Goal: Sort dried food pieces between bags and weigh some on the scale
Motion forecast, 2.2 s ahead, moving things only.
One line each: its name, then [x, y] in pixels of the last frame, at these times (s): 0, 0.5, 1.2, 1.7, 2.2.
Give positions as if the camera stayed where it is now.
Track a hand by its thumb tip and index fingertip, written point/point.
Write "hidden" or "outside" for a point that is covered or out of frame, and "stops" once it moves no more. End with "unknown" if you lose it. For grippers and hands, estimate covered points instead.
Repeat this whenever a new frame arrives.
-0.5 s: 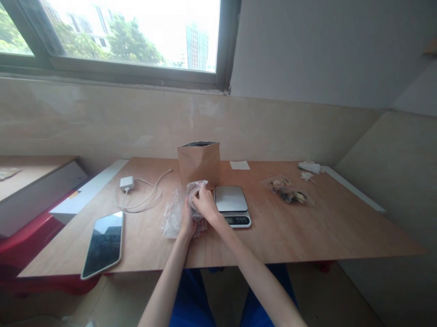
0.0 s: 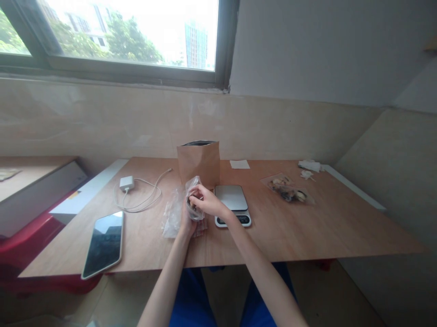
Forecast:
bunch of brown dried food pieces: [195, 200] [197, 201] [195, 204] [193, 206] [202, 186]
right hand: [190, 198]/[187, 194] [191, 204]/[192, 197] [190, 210]/[194, 210] [186, 214]/[188, 206] [196, 181]/[197, 182]

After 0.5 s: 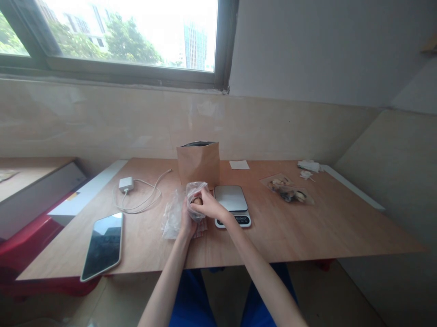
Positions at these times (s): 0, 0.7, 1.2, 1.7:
bunch of brown dried food pieces: [197, 202] [196, 205] [193, 207] [202, 187]
right hand: [192, 205]/[193, 197] [191, 211]/[194, 211] [187, 215]/[188, 207] [196, 182]/[198, 183]

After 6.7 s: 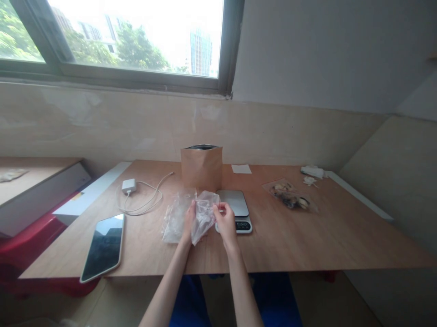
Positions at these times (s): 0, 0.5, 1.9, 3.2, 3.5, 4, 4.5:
clear zip bag with red seal: [204, 215] [252, 231] [221, 218] [186, 215] stops
clear zip bag with red seal: [298, 202] [298, 202] [298, 202] [297, 215] [275, 237] [242, 243] [231, 228]
bunch of dark brown dried food pieces: hidden hidden hidden [294, 210] [282, 227] [238, 221] hidden
left hand: [196, 200]/[202, 208] [198, 195]/[196, 201] [215, 217]/[214, 221] [190, 218]/[192, 210] [239, 236]/[239, 225] [241, 232]/[233, 239] [233, 227]/[229, 241]
right hand: [215, 204]/[216, 206] [266, 216]/[260, 218] [232, 217]/[230, 226] [299, 221]/[299, 216] [295, 225]/[282, 221] [250, 226]/[249, 227] [235, 232]/[234, 239]

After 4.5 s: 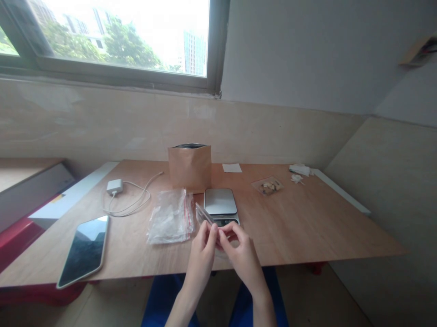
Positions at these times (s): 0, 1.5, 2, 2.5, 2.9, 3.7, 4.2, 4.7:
clear zip bag with red seal: [213, 225] [213, 229] [200, 208] [198, 207] [197, 207] [188, 206] [186, 204] [186, 203]
bunch of dark brown dried food pieces: hidden [209, 221] [199, 203] [200, 203] [202, 202] [194, 201] [197, 146] [192, 144]
bunch of pale and dark dried slices: hidden [208, 247] [194, 220] [195, 220] [196, 220] [188, 218] stops
left hand: [217, 225]/[214, 239] [199, 220]/[212, 212] [185, 202]/[196, 196] unknown
right hand: [219, 230]/[218, 236] [234, 221]/[232, 224] [211, 215]/[205, 205] [203, 202]/[204, 196] [198, 200]/[198, 193] [194, 202]/[188, 194] [197, 148]/[194, 140] [196, 146]/[187, 140]

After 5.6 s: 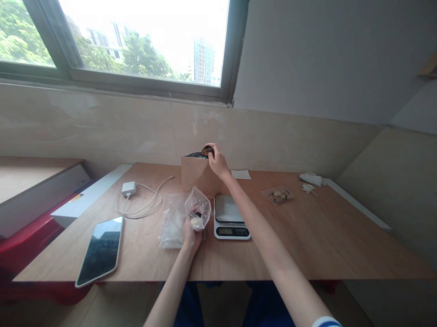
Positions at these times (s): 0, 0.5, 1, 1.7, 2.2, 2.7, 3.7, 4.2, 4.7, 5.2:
clear zip bag with red seal: [198, 209] [197, 208] [197, 209] [202, 213] [206, 218] [205, 219] [196, 212] [197, 211] [198, 211] [200, 213]
bunch of pale and dark dried slices: [197, 222] [196, 221] [196, 221] [200, 225] [201, 223] [202, 219] [210, 147] hidden hidden hidden
right hand: [211, 152]/[205, 145] [208, 156]/[206, 148] [212, 156]/[205, 152] [199, 217]/[194, 218] unknown

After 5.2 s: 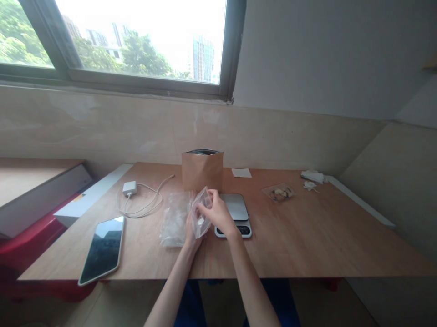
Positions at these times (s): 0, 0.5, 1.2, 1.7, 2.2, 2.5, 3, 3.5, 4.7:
clear zip bag with red seal: [201, 213] [234, 228] [230, 239] [202, 222] [185, 219] stops
clear zip bag of pale dried slices: [279, 193] [279, 193] [279, 193] [279, 193] [279, 193] [279, 192] [281, 223] [256, 255] [251, 241]
left hand: [198, 207]/[202, 205] [190, 210]/[190, 206] [225, 218]/[224, 221] [199, 205]/[196, 208] [187, 208]/[177, 196] [197, 222]/[194, 208] [193, 224]/[197, 217] [237, 238]/[233, 246] [220, 228]/[216, 241]
right hand: [201, 203]/[206, 192] [246, 215]/[242, 212] [253, 219]/[237, 215] [232, 227]/[228, 222] [272, 205]/[272, 196] [275, 199]/[273, 197] [294, 221]/[291, 219] [271, 223]/[269, 221] [272, 228]/[274, 237]

